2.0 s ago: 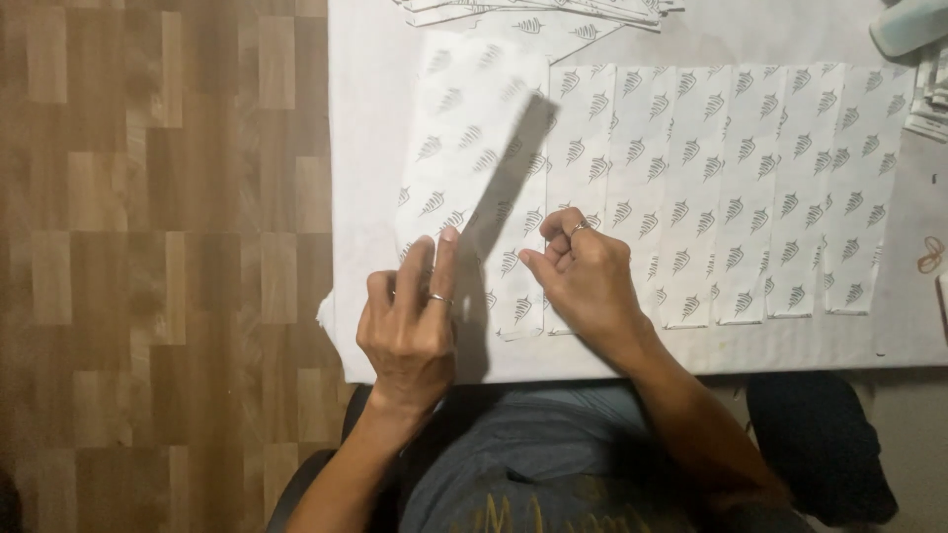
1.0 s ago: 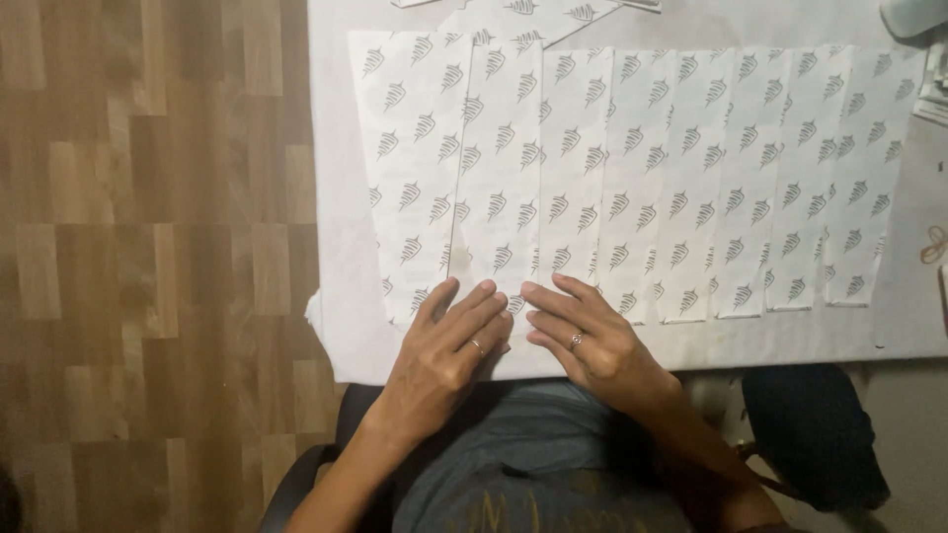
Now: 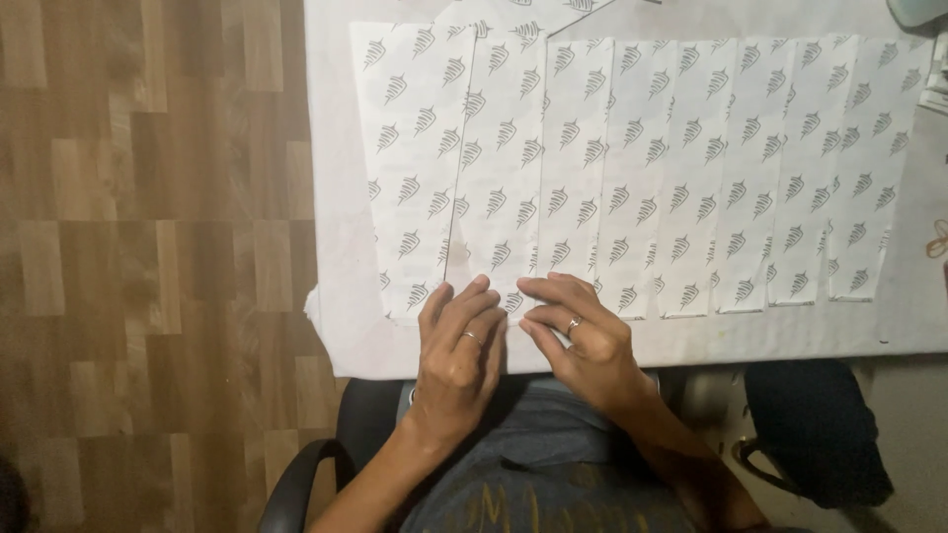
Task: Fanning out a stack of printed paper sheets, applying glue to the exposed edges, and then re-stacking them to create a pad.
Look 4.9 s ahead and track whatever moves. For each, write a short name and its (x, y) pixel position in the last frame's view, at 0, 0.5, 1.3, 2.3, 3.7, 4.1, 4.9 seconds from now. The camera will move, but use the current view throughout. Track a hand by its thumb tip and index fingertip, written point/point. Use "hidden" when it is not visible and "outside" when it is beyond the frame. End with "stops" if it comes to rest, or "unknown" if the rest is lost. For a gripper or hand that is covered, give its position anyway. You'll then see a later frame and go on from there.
leaf-printed white paper sheet: (413, 163) (413, 163) (426, 181) (427, 183) (430, 182) (432, 186) (441, 189)
left hand: (496, 316)/(501, 314) (477, 326)/(470, 304) (458, 319)/(450, 283) (436, 347)/(433, 328) (434, 333)/(430, 334) (423, 330)/(427, 316) outside
right hand: (524, 318)/(528, 318) (526, 320)/(513, 306) (507, 328)/(498, 310) (454, 347)/(450, 325) (453, 330)/(462, 332) (459, 325)/(462, 326) (457, 325)/(451, 310)

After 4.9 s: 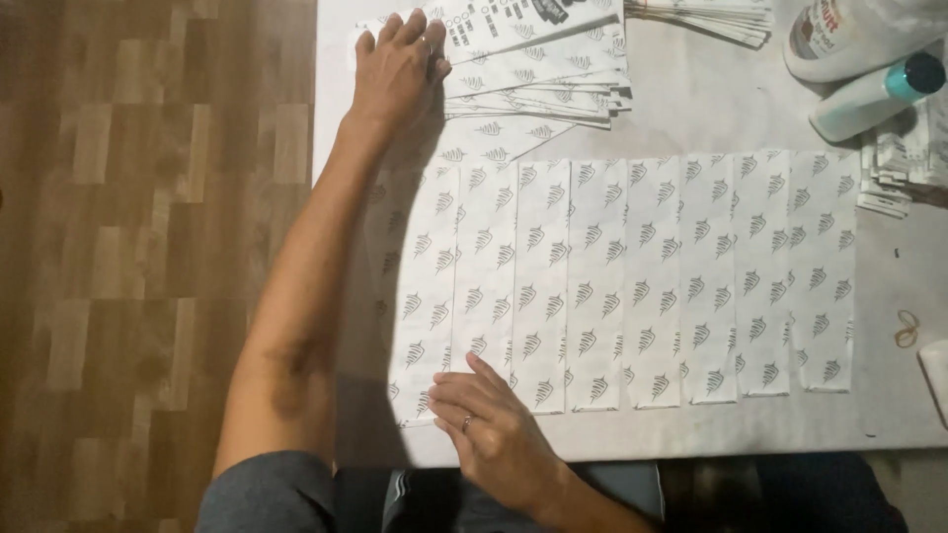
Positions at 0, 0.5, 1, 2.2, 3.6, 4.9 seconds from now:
leaf-printed white paper sheet: (496, 27) (433, 41) (256, 208) (354, 291) (401, 287) (401, 287)
white glue bottle with red nozzle: (938, 378) (938, 378) (938, 378) (938, 378) (938, 378) outside
left hand: (442, 62)/(435, 33) (391, 27)/(370, 33) (238, 332)/(265, 287) (363, 442)/(357, 417) (351, 473)/(399, 405) (808, 387)/(812, 375)
right hand: (434, 418)/(427, 404) (438, 420)/(429, 402) (436, 428)/(421, 409) (367, 434)/(370, 417) (644, 384)/(651, 355) (882, 407)/(936, 403)

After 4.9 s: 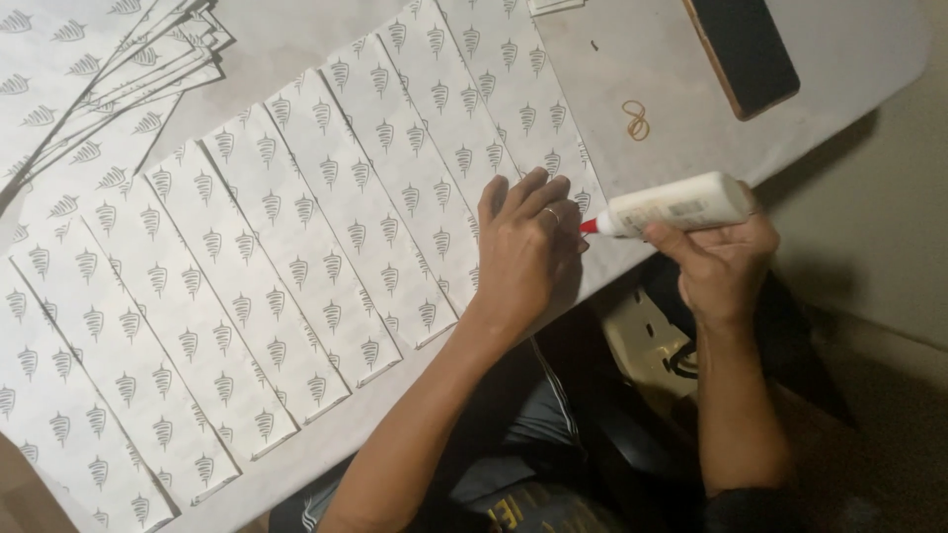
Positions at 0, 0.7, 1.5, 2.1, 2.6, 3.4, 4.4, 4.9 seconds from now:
white glue bottle with red nozzle: (674, 206) (730, 197) (662, 210) (659, 228) (586, 255) (622, 230) (552, 276) (520, 287)
left hand: (579, 241)/(568, 231) (587, 227)/(573, 224) (553, 239)/(569, 233) (509, 255)/(510, 252) (526, 279)/(508, 249) (503, 250)/(508, 245) (481, 304)/(470, 283) (452, 290)/(466, 284)
right hand: (647, 224)/(686, 195) (714, 206)/(750, 196) (641, 224)/(681, 192) (646, 237)/(673, 227) (576, 268)/(604, 242) (612, 239)/(649, 207) (558, 286)/(587, 258) (529, 300)/(553, 268)

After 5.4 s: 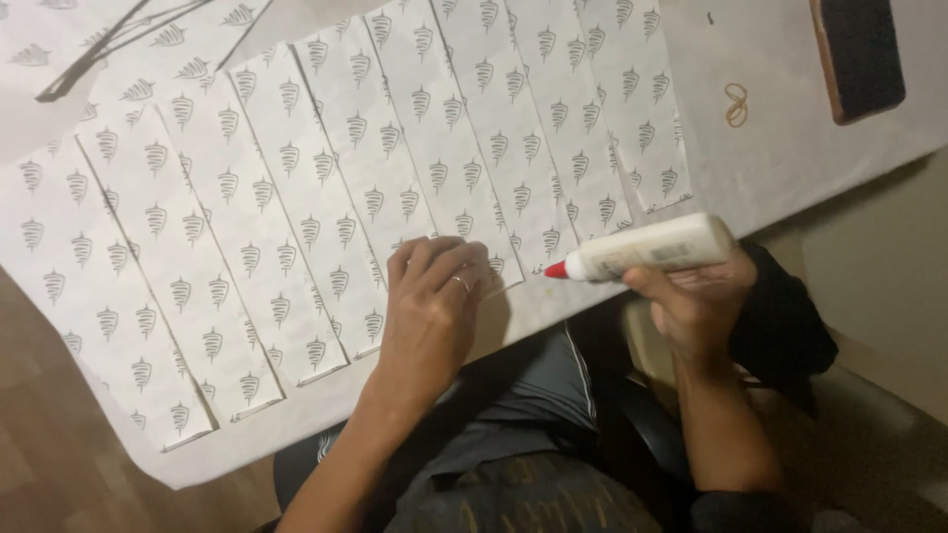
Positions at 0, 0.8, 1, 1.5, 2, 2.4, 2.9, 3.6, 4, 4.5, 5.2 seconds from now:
white glue bottle with red nozzle: (649, 249) (627, 260) (609, 268) (566, 277) (618, 266) (519, 295) (560, 287) (582, 278) (489, 314) (486, 308) (525, 296)
left hand: (478, 277)/(485, 274) (489, 291)/(485, 274) (492, 293)/(484, 276) (477, 286)/(485, 279) (410, 299)/(427, 292) (436, 334)/(425, 311) (424, 316)/(421, 307) (389, 321)/(406, 311) (365, 357)/(364, 338) (361, 350)/(362, 333) (336, 349)/(353, 339)
right hand: (626, 270)/(667, 237) (609, 279)/(647, 254) (583, 288)/(626, 259) (547, 299)/(579, 267) (600, 283)/(637, 258) (498, 323)/(523, 286) (541, 308)/(574, 279) (562, 299)/(597, 272) (468, 337)/(497, 303) (471, 332)/(495, 296) (513, 316)/(539, 287)

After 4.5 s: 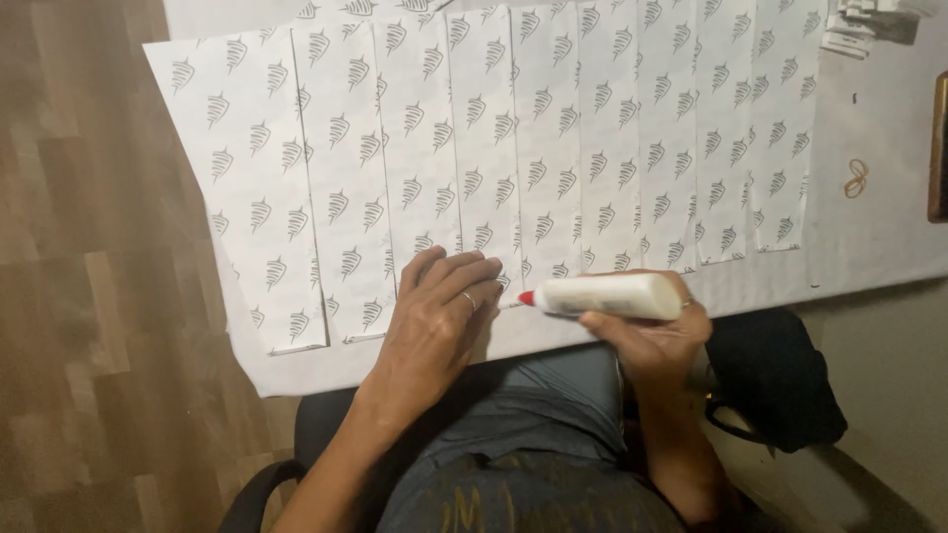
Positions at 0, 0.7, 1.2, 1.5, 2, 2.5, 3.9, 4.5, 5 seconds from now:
white glue bottle with red nozzle: (607, 296) (629, 297) (526, 308) (502, 310) (493, 314) (537, 304) (461, 315) (345, 327) (373, 316)
left hand: (491, 304)/(499, 288) (478, 296)/(500, 290) (432, 333)/(430, 307) (435, 327)/(431, 301) (419, 310)/(432, 298) (360, 308)/(372, 301) (335, 322)/(360, 316) (288, 371)/(276, 326) (286, 359)/(272, 327)
right hand: (586, 315)/(619, 288) (611, 313)/(646, 291) (506, 333)/(532, 294) (483, 336)/(502, 297) (472, 338)/(496, 299) (524, 325)/(552, 290) (448, 344)/(462, 304) (339, 357)/(352, 315) (379, 345)/(394, 304)

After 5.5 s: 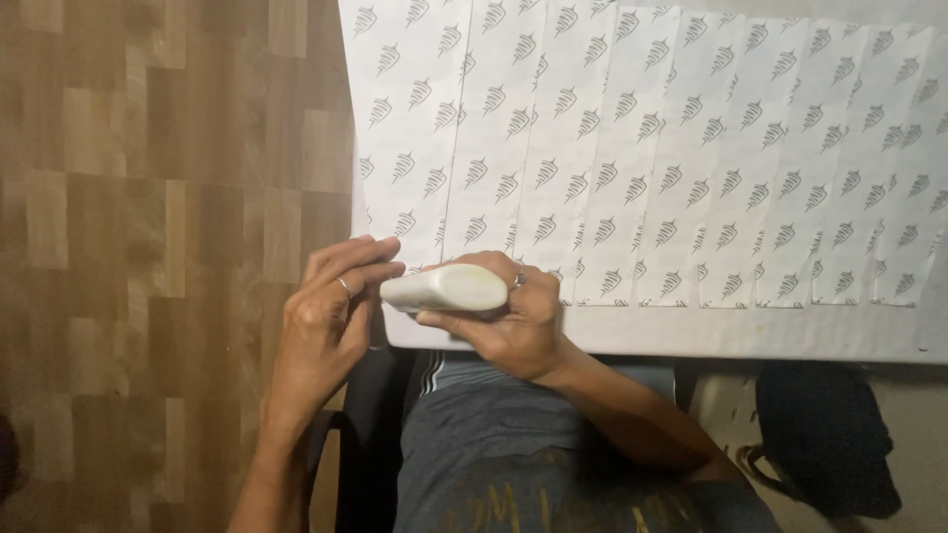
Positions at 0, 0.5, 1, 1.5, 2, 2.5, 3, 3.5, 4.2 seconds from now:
leaf-printed white paper sheet: (914, 170) (914, 170) (914, 170) (930, 172) (919, 170) (907, 173) (905, 172) (901, 176) (891, 217)
white glue bottle with red nozzle: (446, 289) (796, 271) outside outside stops
left hand: (376, 287)/(407, 271) (373, 285)/(405, 258) (852, 322)/(843, 322) (864, 293)/(890, 291) (857, 293)/(862, 292) (853, 281)/(868, 268) (870, 294)/(875, 254) (823, 293)/(866, 258) (828, 295)/(858, 301)
right hand: (430, 318)/(447, 278) (794, 288)/(813, 282) outside (922, 306)/(923, 300) (918, 293)/(917, 293) (905, 277)/(931, 277) (920, 274)/(939, 268) (897, 276)/(935, 270) (891, 290)/(906, 282)

